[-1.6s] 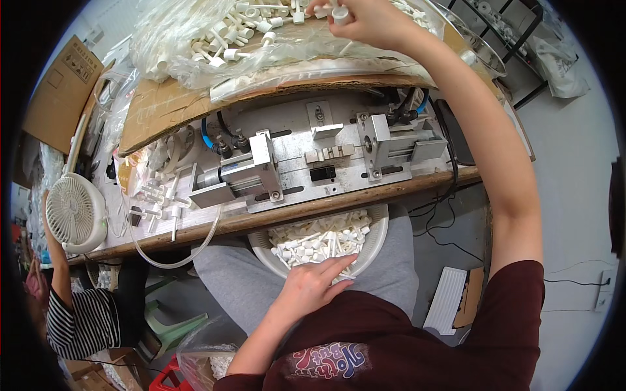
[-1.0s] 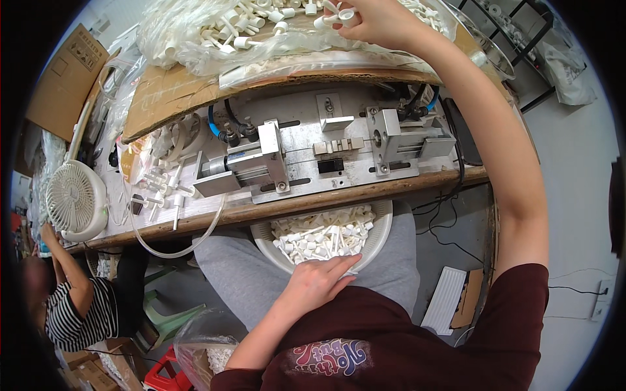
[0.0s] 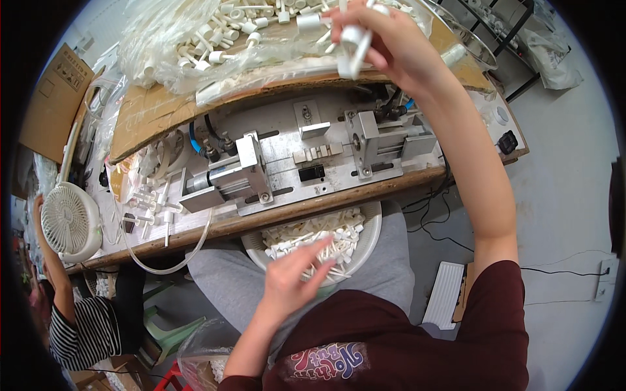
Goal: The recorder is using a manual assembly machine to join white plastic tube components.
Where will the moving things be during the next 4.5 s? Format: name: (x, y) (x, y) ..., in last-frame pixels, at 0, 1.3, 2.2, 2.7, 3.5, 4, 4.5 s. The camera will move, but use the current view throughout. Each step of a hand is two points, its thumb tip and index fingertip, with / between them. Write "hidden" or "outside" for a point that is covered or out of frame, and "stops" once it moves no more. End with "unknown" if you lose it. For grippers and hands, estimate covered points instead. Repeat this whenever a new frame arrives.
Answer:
bunch of white plastic tube parts: (350, 41) (389, 203) (392, 208) (391, 213) (376, 215) (378, 224) (376, 233)
white plastic tube with cap: hidden (311, 159) (311, 161) (313, 173) hidden hidden hidden
white plastic tube with cap: hidden (364, 222) (368, 230) (366, 233) (323, 187) (309, 154) (307, 153)
left hand: (329, 263)/(330, 237) (320, 196)/(317, 178) (321, 196)/(318, 176) (331, 213)/(327, 182) (325, 224)/(324, 200) (318, 196)/(317, 180) (317, 198)/(316, 182)
right hand: (344, 21)/(329, 21) (383, 166)/(383, 182) (391, 170)/(388, 192) (391, 175)/(383, 196) (374, 179)/(353, 188) (374, 188)/(364, 206) (375, 195)/(371, 220)

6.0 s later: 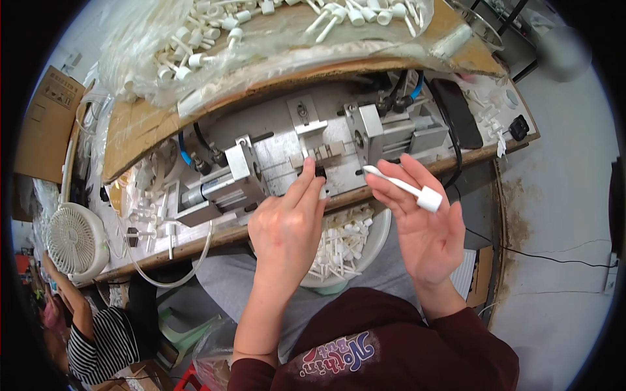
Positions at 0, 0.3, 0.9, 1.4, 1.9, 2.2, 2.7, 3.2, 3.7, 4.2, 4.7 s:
white plastic tube with cap: (306, 153) (306, 153) (330, 221) hidden hidden hidden hidden hidden hidden hidden hidden
white plastic tube with cap: (406, 188) (411, 193) (368, 184) (359, 198) (307, 149) (305, 149) (305, 147) (306, 147) (323, 206) hidden hidden
left hand: (320, 202)/(317, 182) (321, 200)/(317, 183) (335, 252)/(333, 232) (343, 279)/(340, 246) (349, 292)/(352, 259) (346, 287)/(347, 254) (351, 283)/(355, 251) (349, 283)/(352, 253) (342, 285)/(346, 258) stops
right hand: (463, 197)/(401, 157) (428, 215)/(414, 179) (364, 221)/(372, 194) (362, 232)/(363, 209) (327, 197)/(323, 186) (332, 195)/(329, 189) (329, 198)/(329, 190) (331, 196)/(332, 191) (330, 225)/(333, 199) (352, 21)/(369, 0) (338, 29)/(347, 7)

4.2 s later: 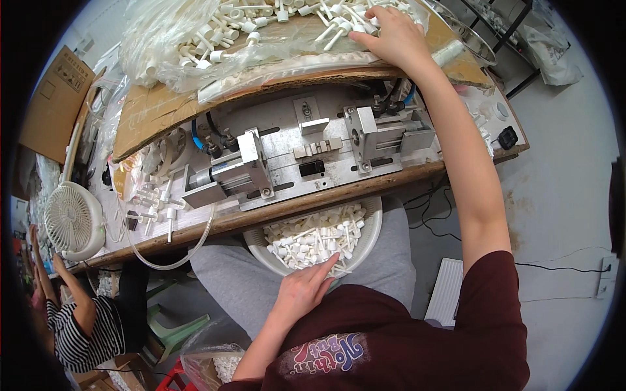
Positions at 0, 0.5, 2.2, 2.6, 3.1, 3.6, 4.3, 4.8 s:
bunch of white plastic tube parts: hidden (344, 27) (302, 192) (295, 207) (292, 214) (280, 225) (280, 224) (275, 227)
white plastic tube with cap: hidden hidden hidden (315, 181) (331, 187) (308, 155) (305, 148) (312, 168)
left hand: (330, 280)/(336, 255) (332, 281)/(339, 255) (264, 191)/(309, 167) (284, 198)/(309, 179) (287, 207)/(296, 182) (271, 217)/(296, 203) (268, 214)/(292, 194) (260, 220)/(287, 200)
right hand: (353, 35)/(369, 17) (339, 42)/(349, 22) (316, 227)/(296, 201) (328, 239)/(304, 207) (332, 220)/(325, 193) (328, 194)/(318, 177) (327, 194)/(328, 187) (331, 200)/(326, 187)

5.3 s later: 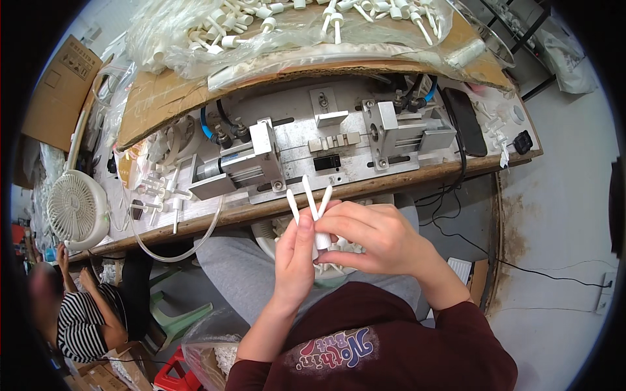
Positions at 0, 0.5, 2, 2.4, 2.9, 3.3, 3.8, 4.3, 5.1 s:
bunch of white plastic tube parts: (307, 217) (287, 219) (269, 226) hidden hidden hidden hidden hidden hidden
white plastic tube with cap: hidden (331, 161) (325, 191) hidden hidden hidden hidden hidden hidden
white plastic tube with cap: hidden hidden (276, 218) (311, 203) (325, 141) (321, 137) (321, 137) (328, 196) hidden
white plastic tube with cap: hidden hidden hidden (281, 222) (276, 224) (304, 197) (303, 204) (298, 192) (322, 141)
left hand: (301, 217)/(327, 203) (293, 213)/(308, 226) (273, 219)/(282, 206) (303, 215)/(311, 189) (308, 228)/(302, 199) (301, 233)/(288, 183) (321, 247)/(305, 214) (310, 228)/(300, 203) (334, 188)/(331, 170)
right hand: (326, 258)/(318, 228) (341, 195)/(336, 177) (339, 226)/(339, 207) (333, 238)/(326, 225) (343, 191)/(342, 178) (341, 186)/(338, 174) (343, 188)/(340, 177) (342, 226)/(340, 212) (337, 260)/(333, 245)

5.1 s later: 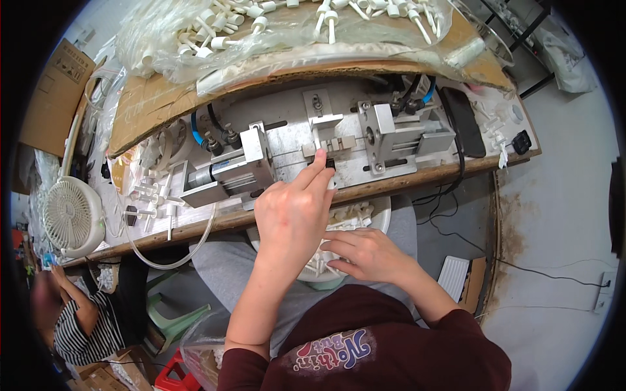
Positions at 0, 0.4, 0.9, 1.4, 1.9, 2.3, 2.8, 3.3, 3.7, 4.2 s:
white plastic tube with cap: (318, 144) (319, 145) (329, 176) hidden hidden hidden hidden hidden hidden hidden
white plastic tube with cap: hidden hidden hidden (362, 128) (322, 178) (320, 144) (319, 145) (334, 193) (335, 199) (351, 214)
white plastic tube with cap: hidden hidden hidden (392, 116) (376, 190) (379, 195) (384, 199) (382, 117) hidden hidden
left hand: (330, 192)/(327, 174) (331, 191)/(328, 173) (339, 210)/(334, 192) (334, 247)/(324, 215) (328, 215)/(326, 193) (333, 191)/(331, 173) (327, 196)/(327, 173) (342, 238)/(339, 212) (338, 236)/(339, 216) (348, 252)/(351, 232)
right hand: (333, 264)/(329, 249) (386, 76)/(387, 65) (339, 29)/(328, 24) (388, 102)/(376, 102) (370, 182)/(358, 178) (377, 187)/(364, 190) (385, 183)/(378, 192) (394, 94)/(378, 106) outside (372, 18)/outside

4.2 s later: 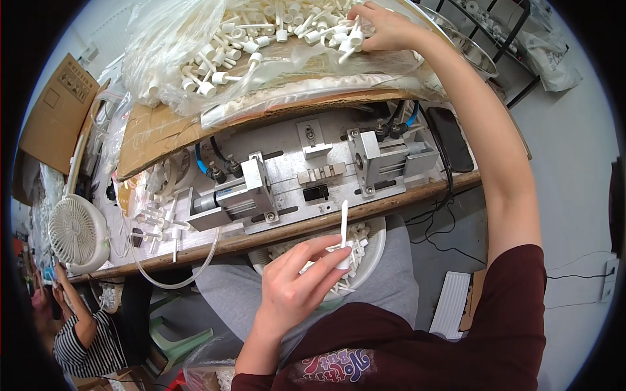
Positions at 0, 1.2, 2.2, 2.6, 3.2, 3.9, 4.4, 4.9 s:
white plastic tube with cap: (343, 235) (322, 172) (313, 174) (310, 165) (311, 166) (327, 221) hidden hidden
bunch of white plastic tube parts: (352, 39) (304, 50) (324, 45) (315, 57) (322, 15) (376, 200) (356, 263) (396, 235)
white plastic tube with cap: hidden hidden hidden hidden hidden hidden (319, 217) (316, 189)
left hand: (343, 269)/(344, 250) (329, 216)/(328, 198) (326, 218)/(323, 203) (326, 215)/(321, 199) (325, 215)/(322, 199) (336, 240)/(324, 220) (333, 240)/(323, 214) (324, 221)/(321, 203)
right hand: (357, 47)/(352, 18) (313, 50)/(313, 44) (334, 47)/(327, 40) (328, 48)/(312, 38) (321, 20)/(323, 5) (362, 186)/(364, 155) (330, 251)/(332, 221) (365, 228)/(365, 212)

